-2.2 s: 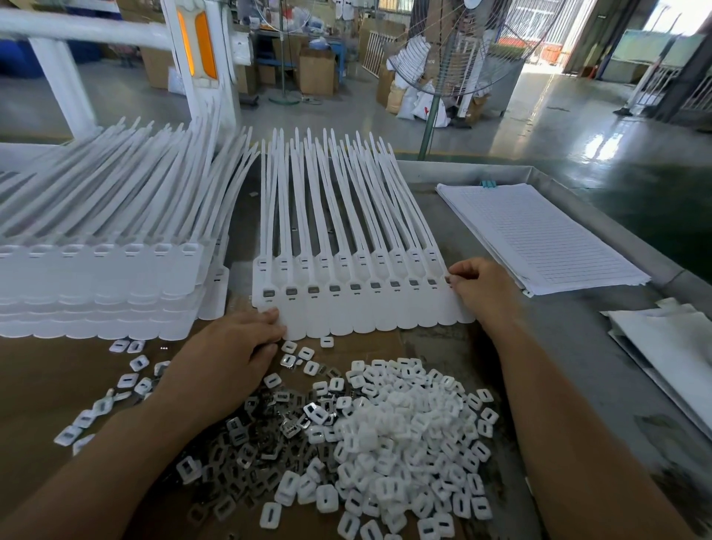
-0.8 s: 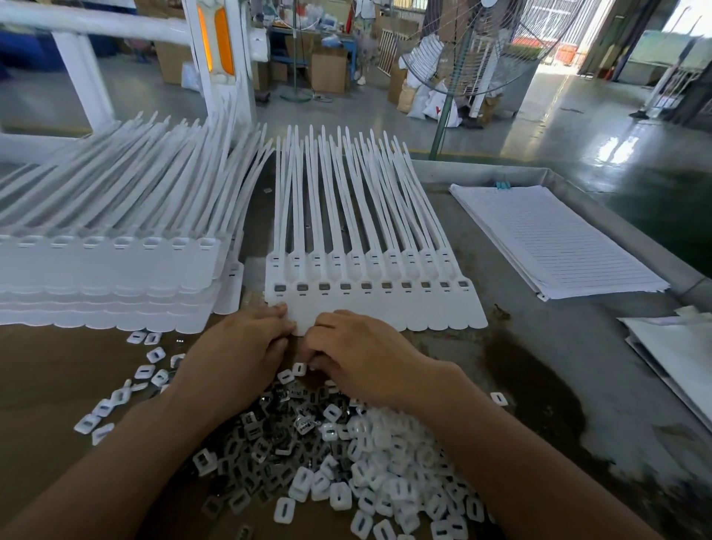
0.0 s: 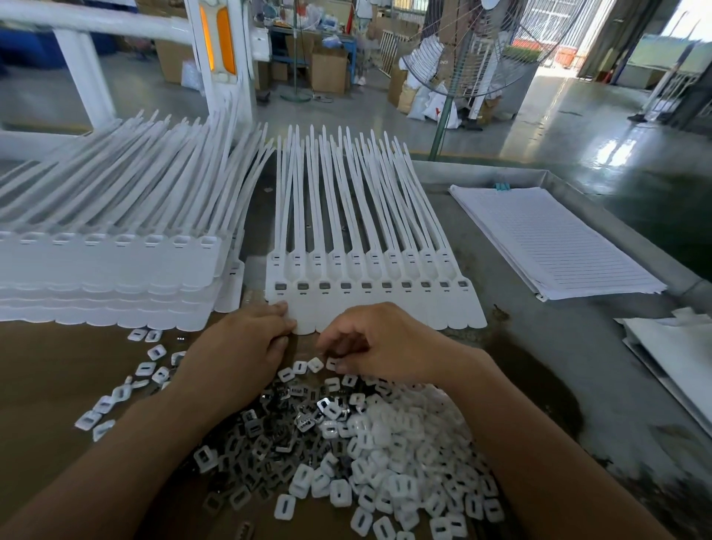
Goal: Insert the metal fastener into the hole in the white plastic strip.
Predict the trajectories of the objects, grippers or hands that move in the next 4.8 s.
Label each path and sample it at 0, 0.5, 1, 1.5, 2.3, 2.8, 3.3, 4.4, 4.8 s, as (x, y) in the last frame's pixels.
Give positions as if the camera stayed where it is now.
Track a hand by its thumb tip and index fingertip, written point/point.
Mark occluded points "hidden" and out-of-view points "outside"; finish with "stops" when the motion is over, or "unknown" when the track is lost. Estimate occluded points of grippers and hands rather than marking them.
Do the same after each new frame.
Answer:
small white slotted fastener: hidden (339, 335) (301, 288) (281, 288) stops
small white slotted fastener: (339, 337) (339, 337) (339, 337) (339, 337) (339, 337) (339, 337) (340, 336) (311, 279) (307, 287)
left hand: (286, 330)/(304, 312) (290, 327)/(307, 307) (286, 332)/(304, 316) (285, 332)/(299, 328) (284, 335)/(294, 334) (287, 330)/(305, 317) (289, 330)/(308, 310) stops
right hand: (331, 366)/(312, 346) (334, 323)/(341, 333) (300, 283)/(293, 282) (288, 281)/(278, 290) (282, 275)/(277, 269) (292, 306)/(285, 296) (337, 341)/(332, 332) (314, 272)/(313, 280) (319, 279)/(313, 296)

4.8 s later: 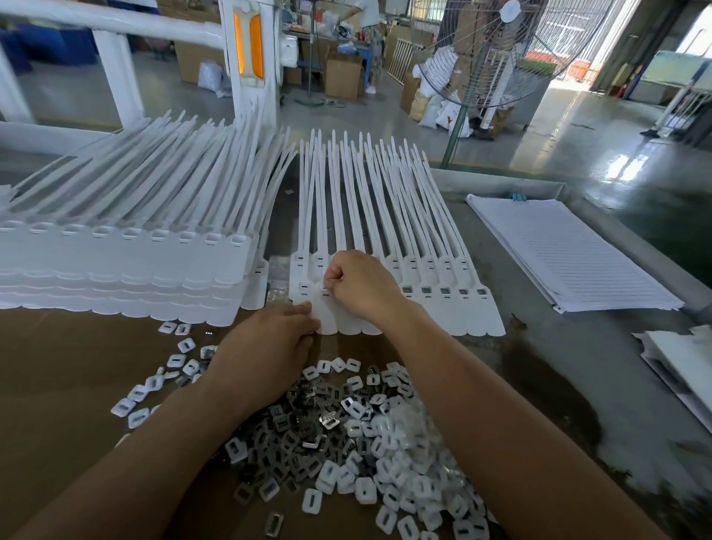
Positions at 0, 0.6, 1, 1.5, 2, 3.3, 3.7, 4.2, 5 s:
small white slotted fastener: (353, 364) (353, 364) (353, 364) (353, 364) (348, 364) (344, 284) stops
right hand: (339, 280)/(332, 296) (327, 277)/(327, 277) (331, 273)/(326, 273) (340, 320)/(340, 320) (340, 370)/(339, 358) (345, 284)/(332, 282) (347, 283)/(337, 280) (339, 281)/(344, 275) (332, 335)/(328, 326)

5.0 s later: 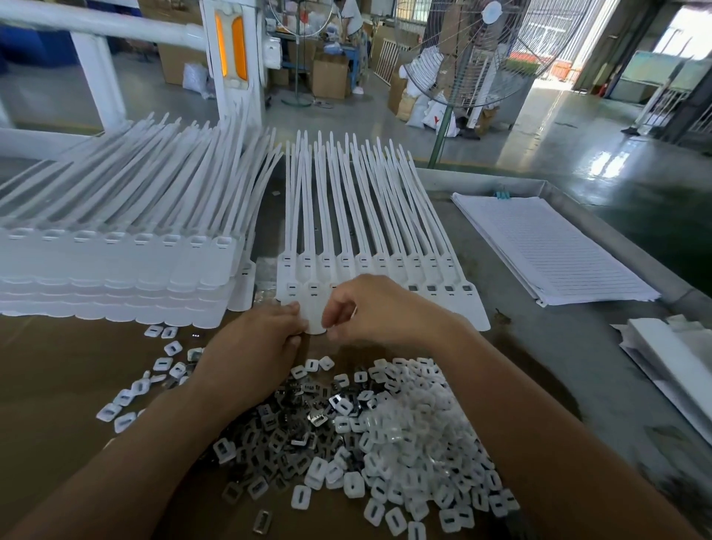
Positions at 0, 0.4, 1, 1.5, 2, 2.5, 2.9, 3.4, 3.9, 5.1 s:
small white slotted fastener: (311, 365) (311, 363) (319, 344) (356, 282) (354, 286) stops
small white slotted fastener: (298, 372) (298, 372) (298, 372) (298, 372) (298, 372) (298, 372) (298, 372) (298, 372) (298, 372) (376, 286)
left hand: (296, 329)/(315, 318) (299, 330)/(319, 334) (297, 330)/(319, 318) (295, 328)/(314, 312) (296, 327)/(315, 313) (297, 326)/(314, 311) (299, 327)/(315, 310) (297, 326)/(316, 310) (296, 328)/(322, 322) (296, 320)/(313, 306)
right hand: (322, 336)/(318, 327) (305, 367)/(297, 354) (312, 342)/(308, 336) (356, 281)/(353, 281) (354, 281)/(349, 283) (347, 283)/(354, 271) (351, 281)/(352, 281) (356, 298)/(353, 290) (300, 354)/(288, 348) (366, 290)/(370, 282)

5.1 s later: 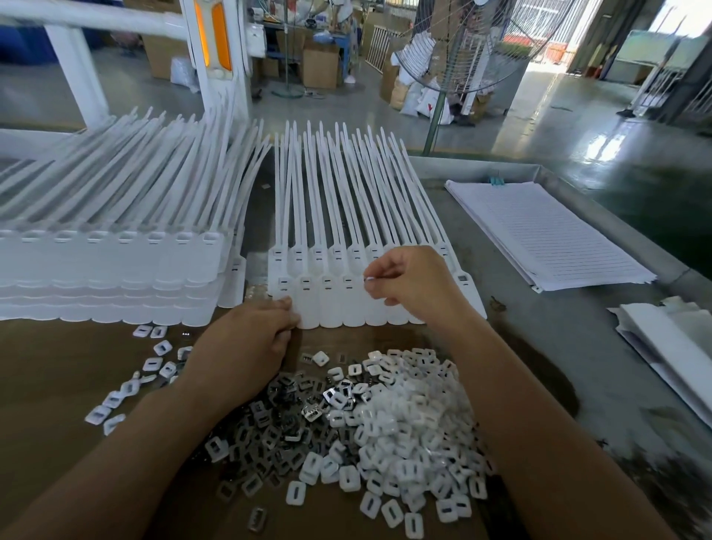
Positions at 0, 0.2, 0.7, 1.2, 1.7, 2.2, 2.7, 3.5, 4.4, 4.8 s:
small white slotted fastener: hidden hidden hidden hidden hidden hidden hidden (394, 355) (387, 279) (389, 280)
right hand: (360, 284)/(363, 276) (372, 273)/(369, 267) (367, 273)/(358, 272) (365, 275)/(357, 274) (362, 277)/(363, 273) (371, 282)/(364, 270) (380, 311)/(380, 306) (385, 344)/(387, 347) (391, 275)/(378, 274) (393, 272)/(379, 272)

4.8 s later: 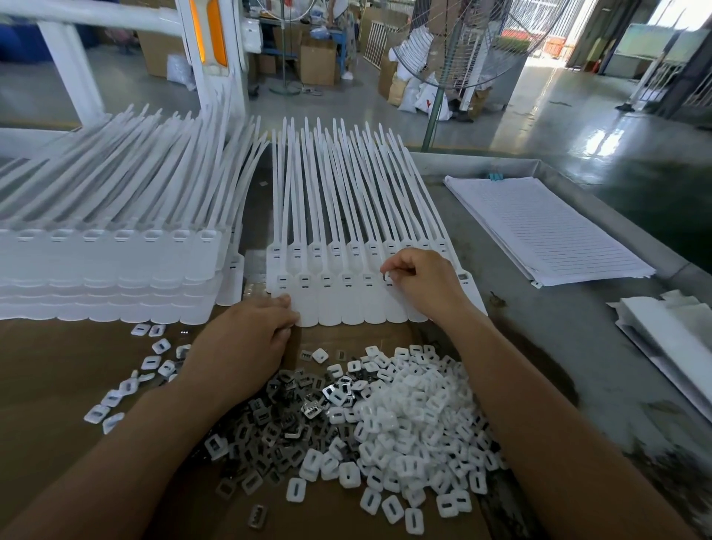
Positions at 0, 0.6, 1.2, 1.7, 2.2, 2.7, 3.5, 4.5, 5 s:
small white slotted fastener: hidden hidden hidden hidden (409, 350) (408, 328) (406, 275) stops
right hand: (391, 268)/(378, 268) (385, 270)/(376, 261) (384, 268)/(383, 263) (393, 282)/(386, 277) (401, 352)/(400, 340) (401, 332)/(406, 324) (407, 268)/(403, 271) stops

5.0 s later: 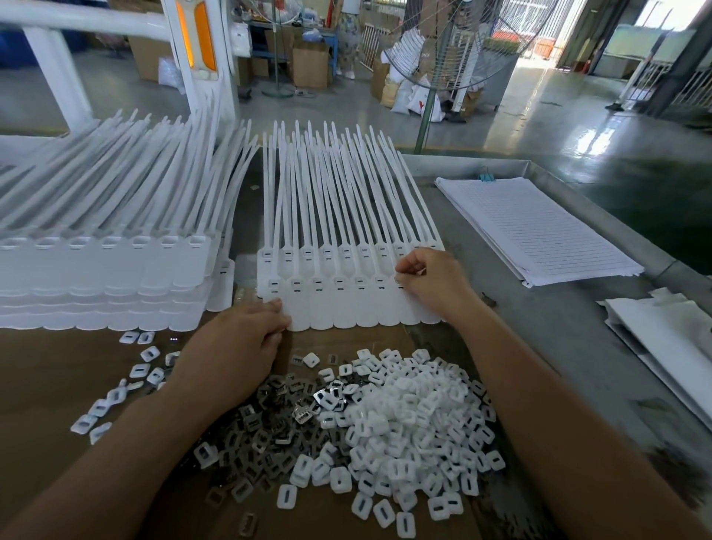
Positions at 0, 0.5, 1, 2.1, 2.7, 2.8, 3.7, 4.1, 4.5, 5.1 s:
small white slotted fastener: hidden hidden (419, 357) (416, 275) (416, 280) stops
small white slotted fastener: (421, 355) (421, 355) (421, 355) (421, 355) (421, 355) (421, 355) (421, 355) (421, 355) (421, 355) (416, 338)
right hand: (395, 273)/(394, 270) (410, 307)/(406, 300) (411, 359)/(408, 351) (416, 271)/(413, 272) (414, 278)/(411, 277) (416, 278)/(410, 277) (437, 285)/(410, 277) (432, 275)/(419, 264) (416, 336)/(413, 329) (409, 335)/(410, 332)

